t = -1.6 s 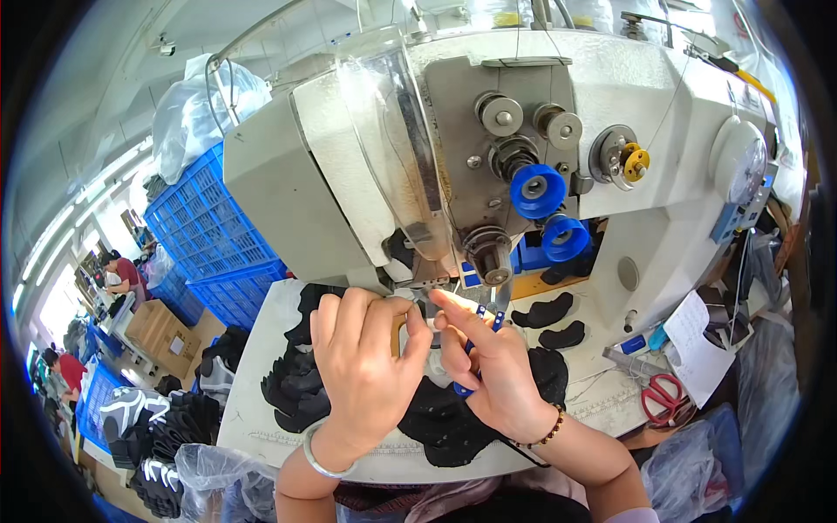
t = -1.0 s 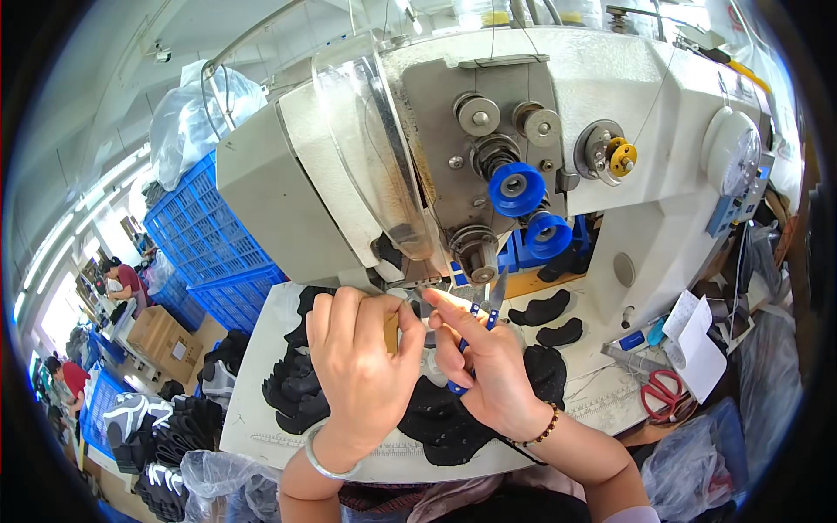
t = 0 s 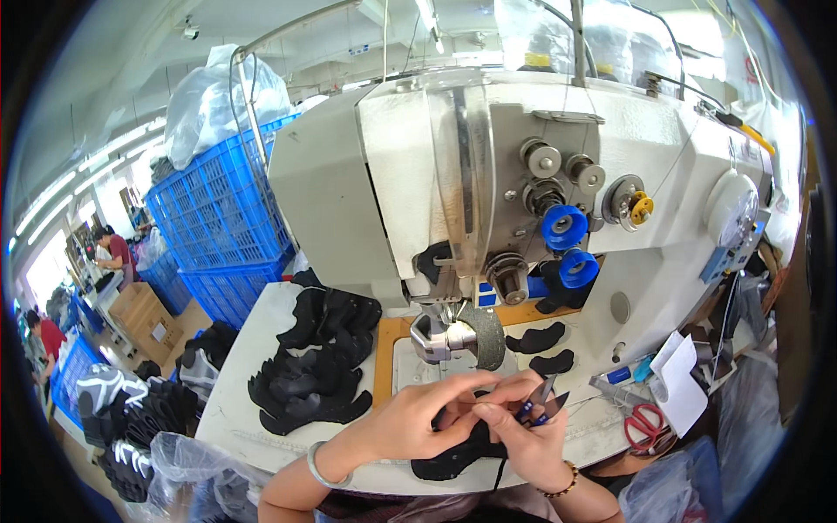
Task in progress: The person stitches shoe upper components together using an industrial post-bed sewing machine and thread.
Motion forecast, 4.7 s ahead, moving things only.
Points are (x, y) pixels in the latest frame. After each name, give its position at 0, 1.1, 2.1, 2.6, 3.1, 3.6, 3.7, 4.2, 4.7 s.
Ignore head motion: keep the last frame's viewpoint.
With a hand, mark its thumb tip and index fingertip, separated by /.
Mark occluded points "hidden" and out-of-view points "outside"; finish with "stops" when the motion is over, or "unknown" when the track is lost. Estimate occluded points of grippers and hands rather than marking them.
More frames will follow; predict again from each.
blue-handled thread snips: (538, 408) (556, 348) (555, 347) (554, 347) (523, 325) hidden hidden hidden hidden
left hand: (473, 417)/(490, 380) (415, 333)/(419, 312) (416, 330)/(420, 315) (421, 332)/(427, 312) (425, 322)/(429, 304) stops
right hand: (477, 409)/(485, 402) (513, 348)/(515, 348) unknown

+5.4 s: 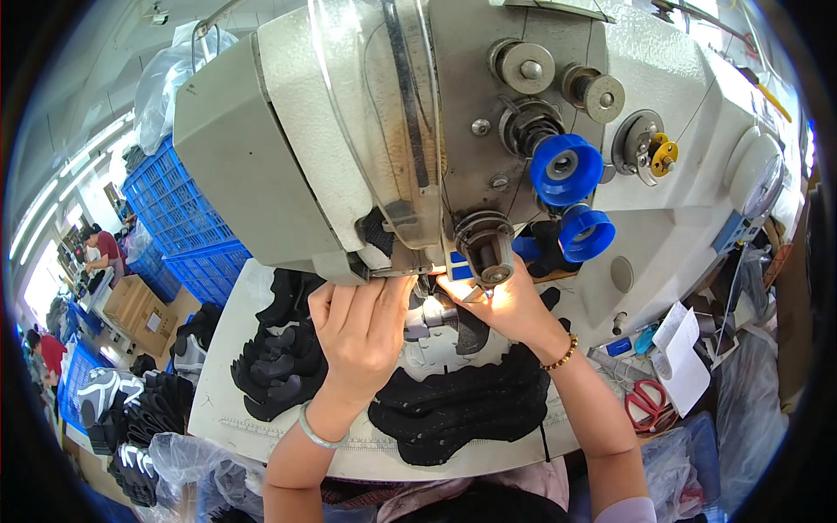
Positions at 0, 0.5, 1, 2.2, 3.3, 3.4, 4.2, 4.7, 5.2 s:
blue-handled thread snips: hidden hidden (547, 302) (508, 322) (507, 292) (508, 292) (509, 288) (502, 297) (486, 304)
left hand: (401, 287)/(398, 276) (404, 292)/(399, 276) (402, 294)/(400, 277) (463, 334)/(460, 310) (395, 328)/(395, 320) stops
right hand: (445, 297)/(454, 259) (441, 297)/(448, 262) (500, 315)/(506, 291) (481, 326)/(478, 313) (484, 285)/(478, 281) (484, 283)/(477, 279) (475, 286)/(470, 282) (471, 289)/(462, 278) (458, 309)/(453, 279)

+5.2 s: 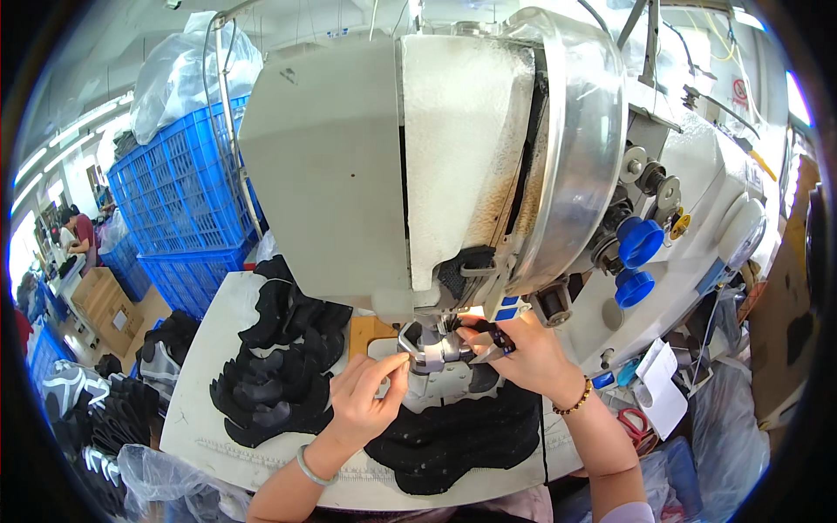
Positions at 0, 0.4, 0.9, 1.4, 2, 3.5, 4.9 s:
blue-handled thread snips: (497, 340) (496, 344) (497, 369) (498, 395) (469, 377) (474, 385) (509, 375)
left hand: (402, 363)/(402, 356) (403, 363)/(403, 355) (403, 364)/(403, 356) (402, 364)/(402, 357) (396, 364)/(395, 355) (391, 317)/(402, 339) (416, 326)/(411, 354)
right hand: (469, 344)/(467, 315) (475, 343)/(465, 322) (484, 356)/(486, 323) (499, 394)/(462, 405) (467, 356)/(437, 369) (488, 391)/(481, 346) (509, 369)/(481, 341)

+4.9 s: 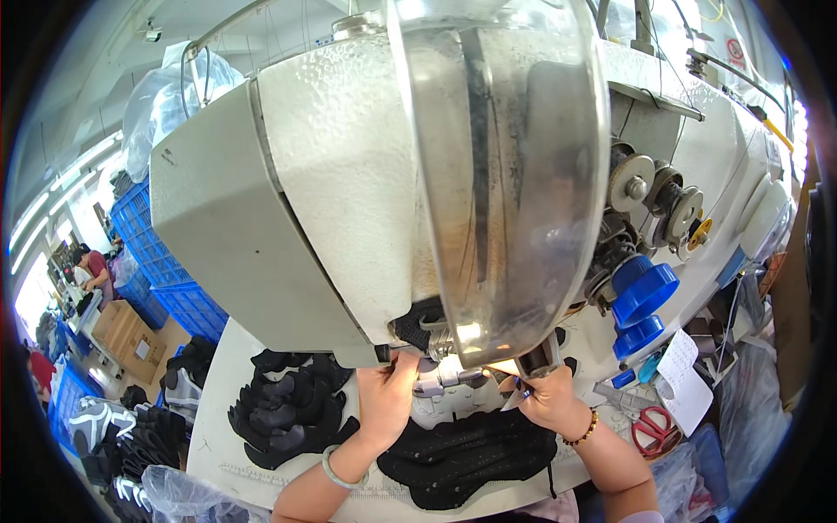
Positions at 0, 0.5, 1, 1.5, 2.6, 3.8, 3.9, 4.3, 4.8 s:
blue-handled thread snips: (517, 391) (518, 403) (515, 405) (537, 419) (432, 448) (563, 431) (596, 416) (531, 468) (475, 469)
black shoe upper with stitched patch: hidden hidden hidden (290, 344) (380, 451) (378, 448) (375, 450) (411, 432) (419, 447)
left hand: (415, 348)/(413, 377) (413, 350)/(413, 380) (413, 347)/(417, 377) (303, 339)/(324, 345) (388, 457)/(381, 446) (383, 457)/(386, 453) (381, 461)/(381, 454) (389, 455)/(387, 453) (406, 464)/(397, 463)
right hand: (518, 383)/(483, 360) (516, 391)/(479, 366) (511, 388)/(484, 364) (504, 398)/(506, 389) (427, 460)/(432, 433) (541, 442)/(561, 413) (575, 425)/(590, 402) (525, 481)/(539, 456) (467, 475)/(483, 455)

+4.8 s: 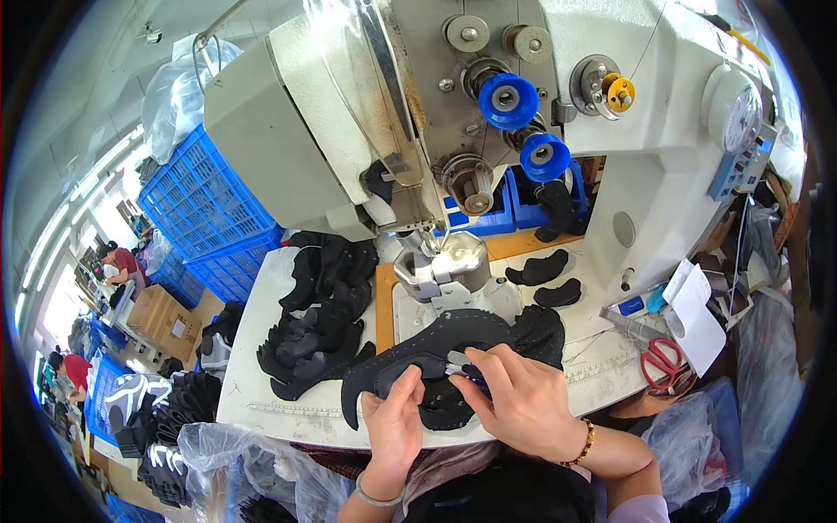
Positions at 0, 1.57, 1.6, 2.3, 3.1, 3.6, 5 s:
blue-handled thread snips: (471, 371) (515, 383) (519, 388) (537, 381) (591, 368) (615, 361) (594, 354)
black shoe upper with stitched patch: (421, 353) (438, 364) (438, 363) (446, 366) (445, 371) (486, 371) (506, 376)
left hand: (409, 371)/(400, 368) (433, 380)/(432, 372) (433, 380)/(432, 371) (447, 379)/(447, 372) (465, 412)/(464, 395) (462, 395)/(470, 386) (491, 402)/(497, 372)
right hand: (464, 379)/(478, 356) (491, 400)/(505, 372) (494, 402)/(510, 374) (515, 396)/(532, 370) (563, 374)/(565, 355) (618, 372)/(618, 355) (583, 359)/(595, 340)

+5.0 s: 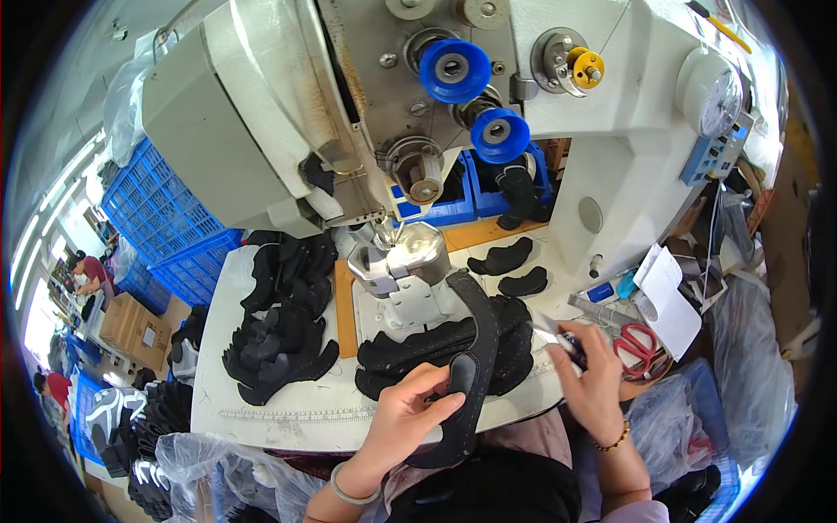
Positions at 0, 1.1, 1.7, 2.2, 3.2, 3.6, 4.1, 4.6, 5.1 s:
blue-handled thread snips: (564, 341) (590, 354) stops
black shoe upper with stitched patch: (473, 369) (446, 353) (435, 350) (436, 348) (279, 369) stops
small curved black patch: (523, 284) (523, 284) (523, 284) (523, 284) (523, 284) (514, 286) (517, 286) (526, 265) (531, 260)
left hand: (460, 396)/(464, 366) (426, 374)/(405, 305) (422, 371)/(403, 303) (426, 359)/(407, 289) (268, 384)/(254, 352) (410, 372)/(401, 352) (436, 358)/(419, 334) (429, 361)/(418, 320) (422, 352)/(418, 328)
right hand: (553, 348)/(565, 328) (476, 331)/(477, 324) (459, 335)/(458, 319) (457, 329)/(451, 314) (537, 266)/(536, 256) (530, 291)/(529, 279) (531, 290)/(533, 280) (535, 269)/(537, 261) (537, 257)/(532, 252)

